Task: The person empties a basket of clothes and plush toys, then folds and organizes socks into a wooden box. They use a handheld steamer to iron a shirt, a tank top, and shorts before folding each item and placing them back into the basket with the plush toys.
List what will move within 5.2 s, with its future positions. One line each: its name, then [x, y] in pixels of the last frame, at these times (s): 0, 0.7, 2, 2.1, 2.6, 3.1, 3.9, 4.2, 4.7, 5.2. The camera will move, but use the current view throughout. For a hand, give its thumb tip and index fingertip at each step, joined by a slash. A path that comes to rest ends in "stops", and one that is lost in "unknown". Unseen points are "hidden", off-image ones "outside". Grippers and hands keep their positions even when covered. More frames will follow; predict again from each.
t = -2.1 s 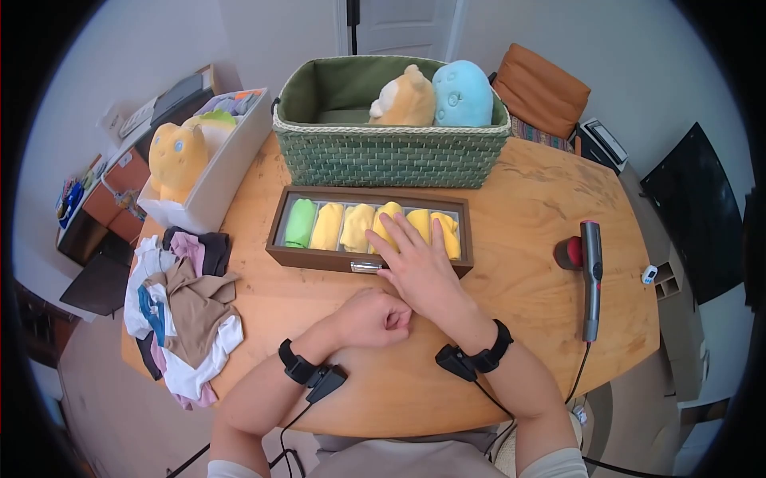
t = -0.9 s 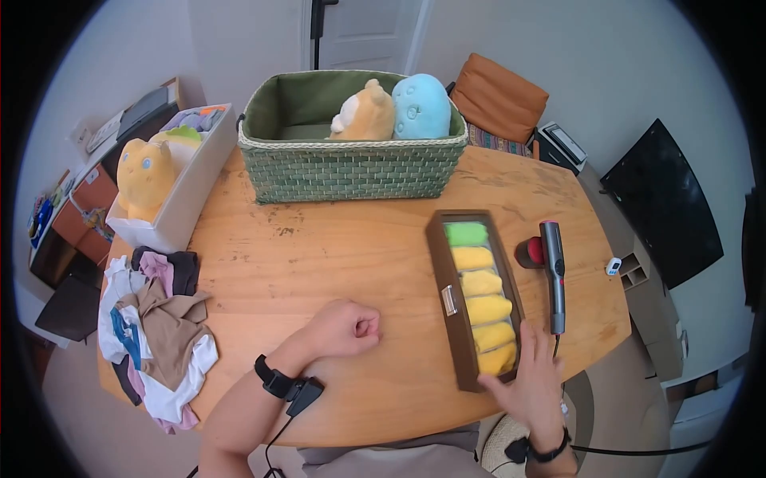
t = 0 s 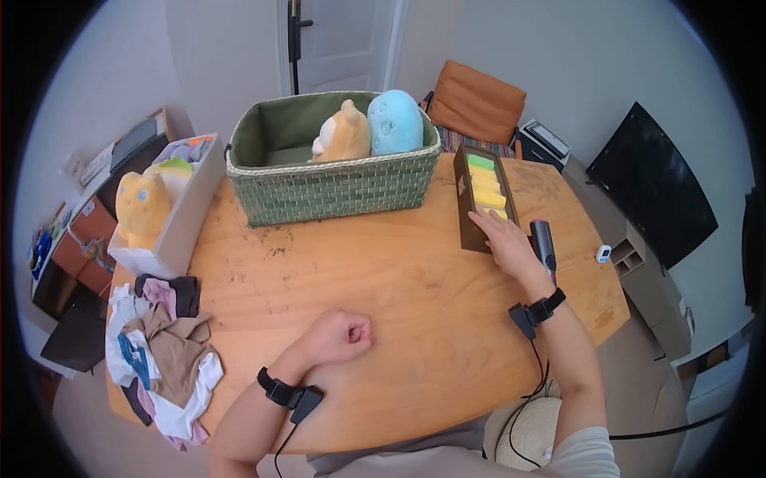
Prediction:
gray and red handheld steamer: [542, 245] [562, 253] [572, 246] [572, 246] [572, 246] [572, 246] [570, 246] [563, 246] stops
right hand: [493, 244]/[476, 215] [555, 272]/[566, 257] [529, 260]/[541, 237] [498, 257]/[503, 232] [479, 237]/[484, 219] [476, 237]/[480, 209] [565, 291]/[584, 278] [563, 285]/[572, 275] [564, 281]/[578, 280] [563, 277]/[567, 276]

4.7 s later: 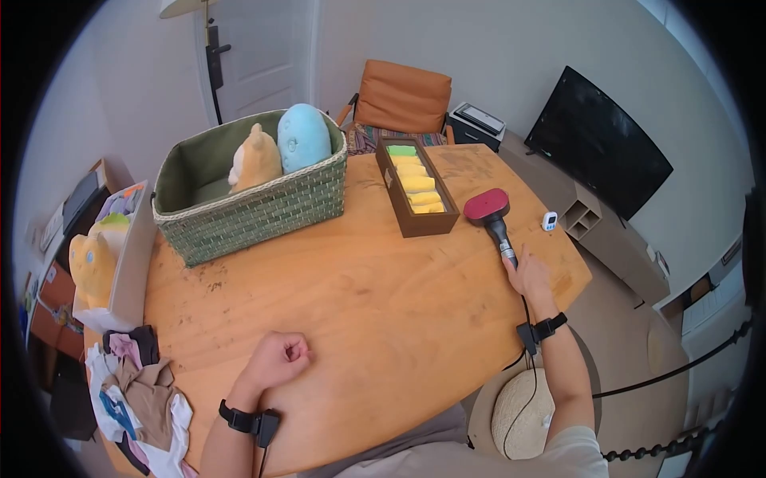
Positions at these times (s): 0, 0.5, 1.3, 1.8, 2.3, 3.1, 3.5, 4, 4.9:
gray and red handheld steamer: [496, 222] [499, 221] [513, 228] stops
green woven basket: [251, 191] [251, 191] [251, 191] [276, 224] [260, 207] [245, 218] [251, 202] stops
white shirt with tan sleeves: [144, 403] [144, 403] [144, 403] [144, 403] [144, 403] [150, 401] [105, 381] [231, 272] [329, 302]
left hand: [309, 356]/[297, 363] [310, 356]/[298, 363] [311, 355]/[297, 362] [312, 355]/[299, 360] [231, 398]/[215, 372] [128, 355]/[126, 358] [64, 274]/[68, 274] unknown
right hand: [507, 258]/[523, 254] [507, 254]/[512, 252] [289, 206]/[289, 174] [306, 259]/[322, 239] [281, 218]/[302, 201] [282, 212]/[298, 192] [257, 230]/[257, 177] [283, 243]/[270, 236] [528, 122]/[519, 165]

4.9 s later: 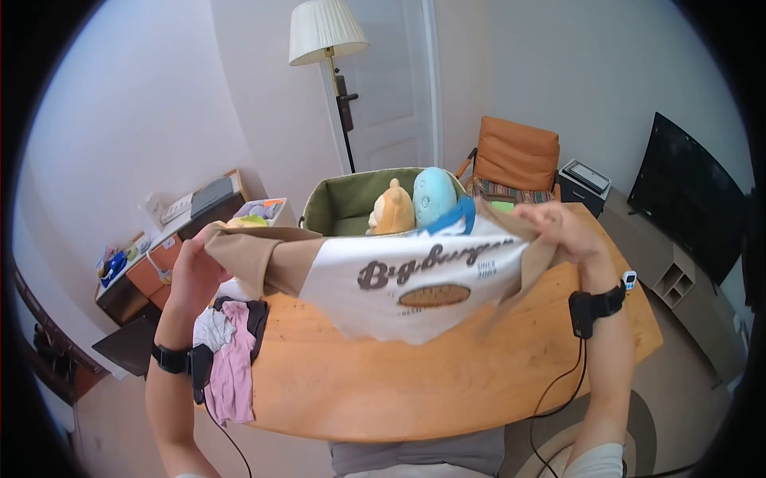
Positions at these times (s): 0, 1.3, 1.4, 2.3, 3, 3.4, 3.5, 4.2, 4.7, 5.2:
white shirt with tan sleeves: [401, 277] [403, 303] [382, 262] [401, 367] [397, 366] [401, 370] [405, 364] [413, 356] [406, 355] [397, 348]
left hand: [199, 228]/[226, 226] [277, 284]/[284, 283] [210, 254]/[229, 247] [278, 339]/[276, 327] [249, 320]/[243, 315] [380, 337]/[376, 312] [397, 327]/[382, 297] [380, 299]/[360, 268] [382, 284]/[352, 261] [327, 324]/[334, 317]
right hand: [557, 183]/[550, 217] [685, 128]/[669, 121] [698, 167]/[681, 149] [542, 331]/[544, 317] [550, 300]/[547, 291] [438, 327]/[441, 301] [431, 310]/[439, 285] [453, 284]/[456, 257] [432, 268]/[448, 243] [590, 279]/[600, 289]

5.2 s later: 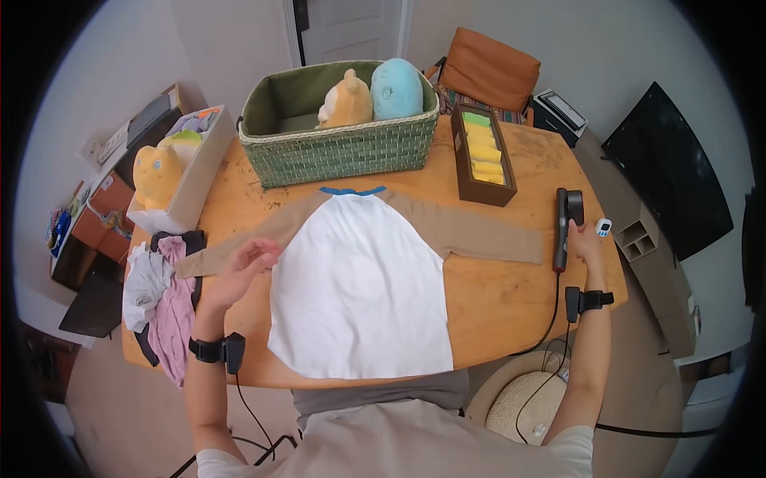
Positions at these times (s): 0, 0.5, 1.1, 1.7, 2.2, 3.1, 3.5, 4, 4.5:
gray and red handheld steamer: [565, 221] [570, 224] [513, 193] [508, 218] [505, 198] [402, 222] [404, 223] [411, 209] [407, 224]
left hand: [270, 256]/[277, 245] [255, 251]/[262, 253] [256, 254]/[262, 252] [260, 256]/[265, 255] [260, 256]/[265, 256] [256, 258]/[260, 257] stops
right hand: [569, 219]/[577, 231] [564, 234]/[559, 238] [499, 212]/[504, 214] [505, 217]/[484, 212] [483, 225]/[492, 218] [419, 230]/[379, 233] [424, 234]/[390, 246] [425, 231]/[410, 220] [429, 239]/[416, 212]

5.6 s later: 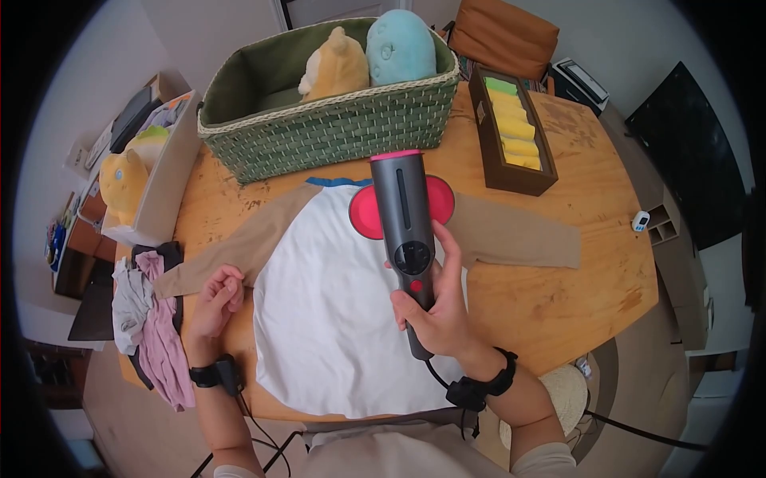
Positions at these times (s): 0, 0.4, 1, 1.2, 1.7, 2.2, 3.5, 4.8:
gray and red handheld steamer: [408, 239] [419, 234] [421, 227] [431, 220] [453, 211] [454, 205] [442, 298] [400, 306]
right hand: [392, 296]/[431, 222] [402, 281]/[421, 243] [417, 272]/[427, 244] [415, 265]/[434, 235] [431, 241]/[452, 219] [432, 233]/[454, 212] [430, 349]/[447, 309] [401, 353]/[411, 315]

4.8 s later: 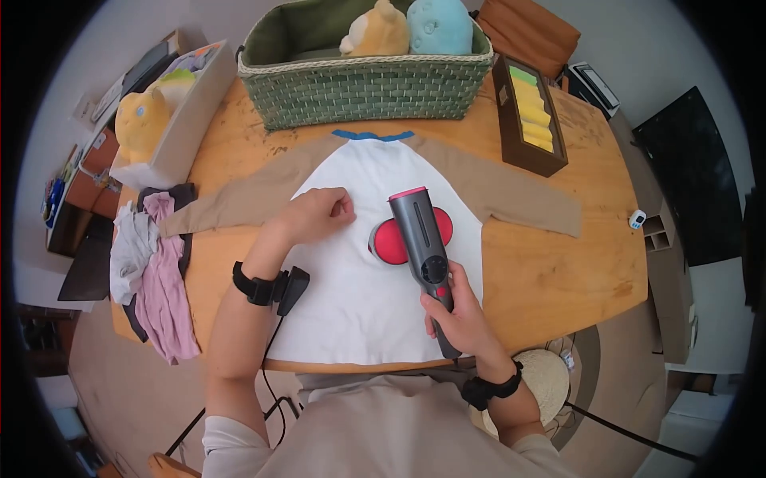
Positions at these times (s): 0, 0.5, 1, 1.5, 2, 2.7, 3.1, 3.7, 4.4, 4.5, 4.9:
gray and red handheld steamer: [423, 255] [425, 233] [409, 177] [403, 154] [403, 144] [412, 230] [426, 285] [449, 347] [495, 253] [470, 209] [443, 159]
left hand: [347, 218]/[342, 217] [350, 218]/[340, 214] [366, 276]/[351, 270] [375, 347]/[371, 323] [374, 346]/[371, 321] [351, 203]/[337, 168] [353, 205]/[336, 171] [350, 205]/[337, 169] [353, 206]/[336, 170] [355, 211]/[336, 171] [344, 304]/[313, 219]
right hand: [421, 299]/[431, 265] [424, 280]/[432, 244] [406, 207]/[416, 186] [395, 177]/[408, 163] [396, 167]/[409, 157] [418, 264]/[421, 238] [434, 335]/[442, 295] [471, 395]/[471, 353] [492, 318]/[503, 277] [475, 272]/[481, 234] [455, 207]/[456, 180]

